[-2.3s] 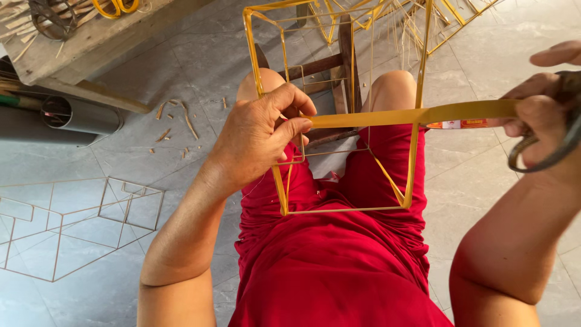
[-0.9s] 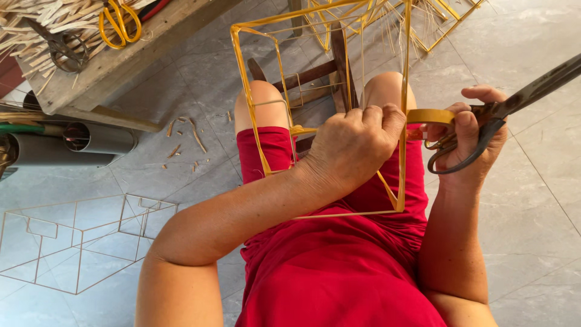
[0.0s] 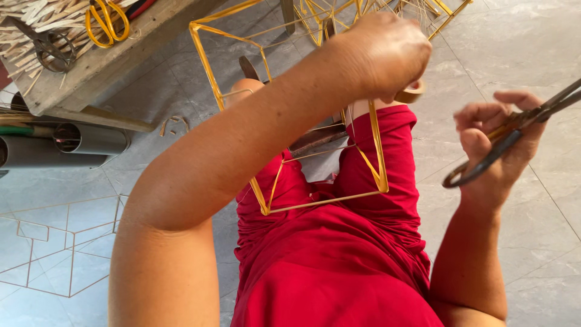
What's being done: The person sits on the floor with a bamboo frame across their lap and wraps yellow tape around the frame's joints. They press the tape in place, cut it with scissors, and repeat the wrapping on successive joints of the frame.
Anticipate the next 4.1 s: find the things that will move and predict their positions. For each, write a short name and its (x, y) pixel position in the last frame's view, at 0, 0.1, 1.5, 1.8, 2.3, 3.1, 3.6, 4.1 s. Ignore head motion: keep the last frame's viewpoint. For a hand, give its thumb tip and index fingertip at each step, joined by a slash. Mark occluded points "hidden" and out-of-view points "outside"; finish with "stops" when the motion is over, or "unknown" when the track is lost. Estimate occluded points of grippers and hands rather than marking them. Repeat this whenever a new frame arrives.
bamboo frame with yellow tape: (295, 95) (295, 95) (295, 95) (295, 107) (307, 99) (298, 65) (301, 73) (301, 73)
roll of yellow tape: (407, 91) (405, 86) hidden (173, 42) (177, 145) (206, 150) (293, 219) (326, 182)
large dark metal scissors: (527, 121) (510, 125) (454, 109) (397, 87) (407, 164) (408, 60) (439, 173) (407, 176)
left hand: (389, 93)/(398, 83) (380, 91)/(396, 82) outside/(287, 4) (190, 98)/(182, 82) (189, 171)/(186, 163) (217, 179)/(214, 168) (263, 252)/(261, 238) (255, 174)/(244, 152)
right hand: (457, 127)/(492, 100) (451, 147)/(472, 115) (403, 122)/(426, 102) (369, 85)/(390, 74) (377, 166)/(382, 141) (376, 85)/(372, 67) (399, 188)/(408, 147) (364, 204)/(362, 163)

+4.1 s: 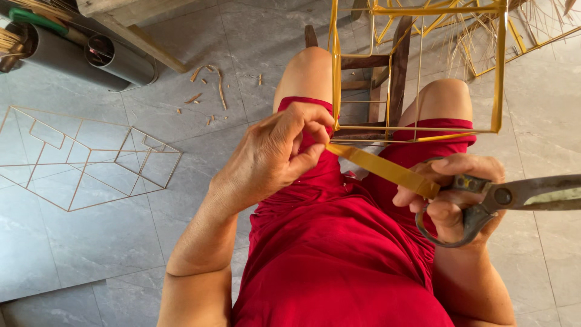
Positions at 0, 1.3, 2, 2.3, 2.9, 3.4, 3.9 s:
bamboo frame with yellow tape: (413, 59) (423, 64) (430, 55) (430, 54) (427, 44) (428, 53) (443, 56)
roll of yellow tape: (399, 177) (534, 173) (492, 130) (483, 127) (465, 127) (470, 135) (511, 141)
large dark metal scissors: (499, 196) outside (578, 137) (568, 137) (536, 146) (542, 156) outside
left hand: (323, 147)/(325, 120) (337, 137)/(346, 124) (343, 141)/(343, 124) (356, 135)/(339, 129) (422, 134)/(438, 120) (457, 141)/(461, 130) (483, 137)/(495, 134)
right hand: (440, 211)/(445, 170) (553, 192)/(564, 169) (513, 137)/(550, 112) (510, 136)/(538, 115) (492, 145)/(512, 126) (496, 152)/(520, 134) (516, 150)/(578, 131)

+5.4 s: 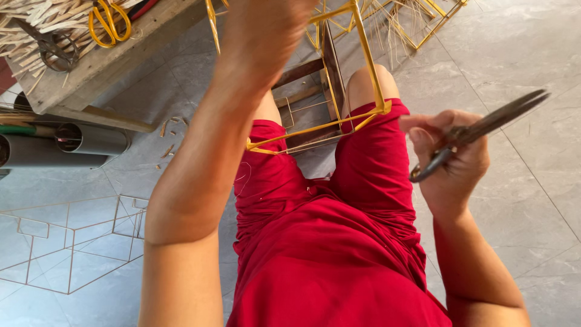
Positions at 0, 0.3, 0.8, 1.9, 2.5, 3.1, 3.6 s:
bamboo frame with yellow tape: (304, 64) (282, 61) (296, 49) (252, 65) (273, 101) (288, 89) (278, 81)
roll of yellow tape: hidden (156, 26) (192, 131) (216, 138) (230, 157) (246, 139) (217, 126)
large dark metal scissors: (463, 138) (404, 108) (373, 134) (331, 55) (351, 21) (396, 126) (400, 111)
left hand: outside (182, 83)/(172, 68) (206, 152)/(202, 146) (231, 156)/(228, 150) (231, 172)/(230, 163) (245, 154)/(245, 145) (218, 140)/(220, 127)
right hand: (416, 128)/(438, 121) (365, 103)/(385, 95) (357, 118)/(373, 94) (304, 74)/(313, 41) outside (375, 137)/(375, 116) (369, 129)/(370, 104)

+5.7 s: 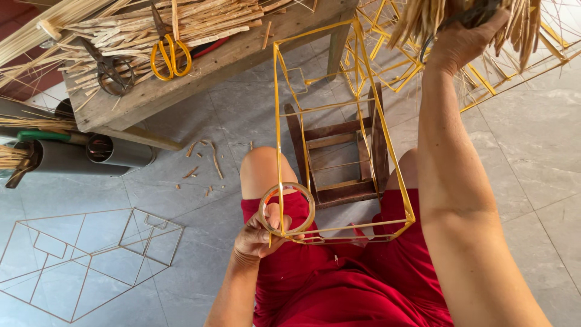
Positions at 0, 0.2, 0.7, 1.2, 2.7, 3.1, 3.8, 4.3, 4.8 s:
bamboo frame with yellow tape: (336, 136) (338, 136) (340, 153) (341, 173) (350, 177) (353, 177) (350, 174) (348, 169) (346, 167)
roll of yellow tape: (287, 209) (284, 205) (261, 199) (363, 307) (499, 206) (476, 190) (445, 199) (438, 204) (442, 203)
large dark metal scissors: (472, 16) (458, 41) (528, 158) (423, 267) (569, 247) (553, 203) (512, 194) (500, 205) (522, 208)
left hand: (269, 235)/(271, 226) (267, 232)/(270, 223) (262, 224)/(257, 204) outside (301, 213)/(304, 202) (297, 211)/(303, 202) (320, 215)/(309, 213) (417, 204)/(413, 198) (426, 197)/(410, 179)
right hand: (462, 3)/outside (447, 27)/(462, 22) (486, 155)/(499, 149) (412, 309)/(393, 252) (509, 212)/(500, 202) (497, 198)/(527, 179) (469, 200)/(486, 179) (459, 211)/(472, 193) (476, 213)/(493, 190)

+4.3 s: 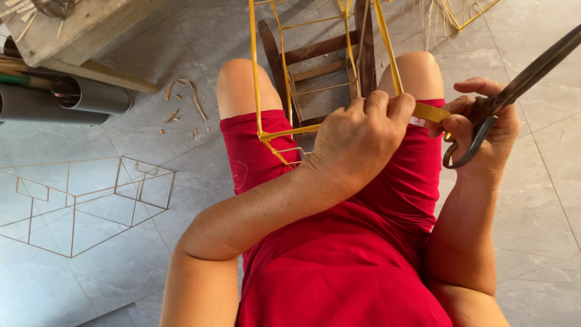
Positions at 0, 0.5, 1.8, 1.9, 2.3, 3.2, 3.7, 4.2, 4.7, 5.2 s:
bamboo frame with yellow tape: (322, 77) (321, 75) (324, 70) (324, 70) (324, 70) (322, 68) (321, 84) (371, 103) (370, 121) (376, 124)
roll of yellow tape: (424, 114) (428, 113) (476, 79) (490, 60) (357, 4) (229, 117) (218, 100) (218, 121) (387, 259) (387, 197)
large dark metal scissors: (492, 107) (516, 107) (419, 153) (419, 152) (482, 115) (409, 135) (438, 133) (496, 124) (475, 207) (486, 215)
left hand: (399, 111)/(394, 104) (408, 100)/(392, 82) (435, 85)/(447, 78) (451, 67)/(461, 61) (348, 8)/(344, 10) (236, 149)/(234, 141) (223, 146)/(222, 129) (234, 159)/(233, 143) (331, 284)/(346, 266) (309, 164)/(309, 155)
right hand: (446, 118)/(463, 98) (464, 117)/(486, 92) (394, 173)/(397, 152) (397, 168)/(399, 151) (435, 100)/(464, 100) (380, 133)/(394, 116) (392, 135)/(411, 122) (449, 128)/(469, 111) (449, 250)/(438, 178) (433, 235)/(437, 191)

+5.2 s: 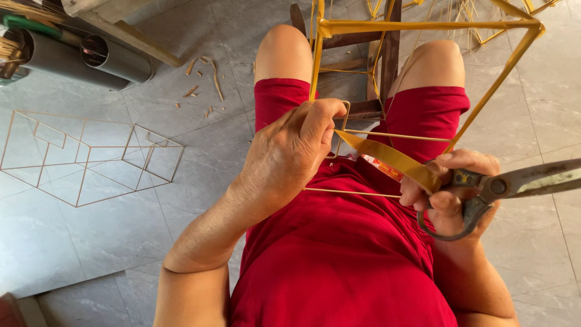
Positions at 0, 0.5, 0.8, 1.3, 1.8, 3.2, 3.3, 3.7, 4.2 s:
bamboo frame with yellow tape: (399, 91) (405, 93) (402, 97) (394, 95) (398, 92) (369, 78) (364, 73) stops
roll of yellow tape: (399, 166) (407, 158) (483, 189) (487, 150) (468, 140) (460, 134) (462, 137) (474, 124) (468, 100)
large dark metal scissors: (495, 186) (508, 167) outside (550, 174) (536, 156) (521, 153) (529, 151) (557, 153) (439, 183)
left hand: (330, 124)/(334, 110) (347, 135)/(349, 119) (357, 134)/(351, 123) (353, 127)/(345, 119) (350, 139)/(360, 118) (436, 136)/(432, 120) (448, 130)/(452, 111) (464, 113)/(458, 109) (437, 100)/(456, 86)
right hand: (441, 202)/(449, 164) (463, 188)/(467, 151) (523, 204)/(545, 165) (496, 165)/(539, 150) (485, 153)/(518, 133) (473, 150)/(503, 130) (476, 150)/(508, 129) (491, 153)/(547, 131) (419, 205)/(415, 179)

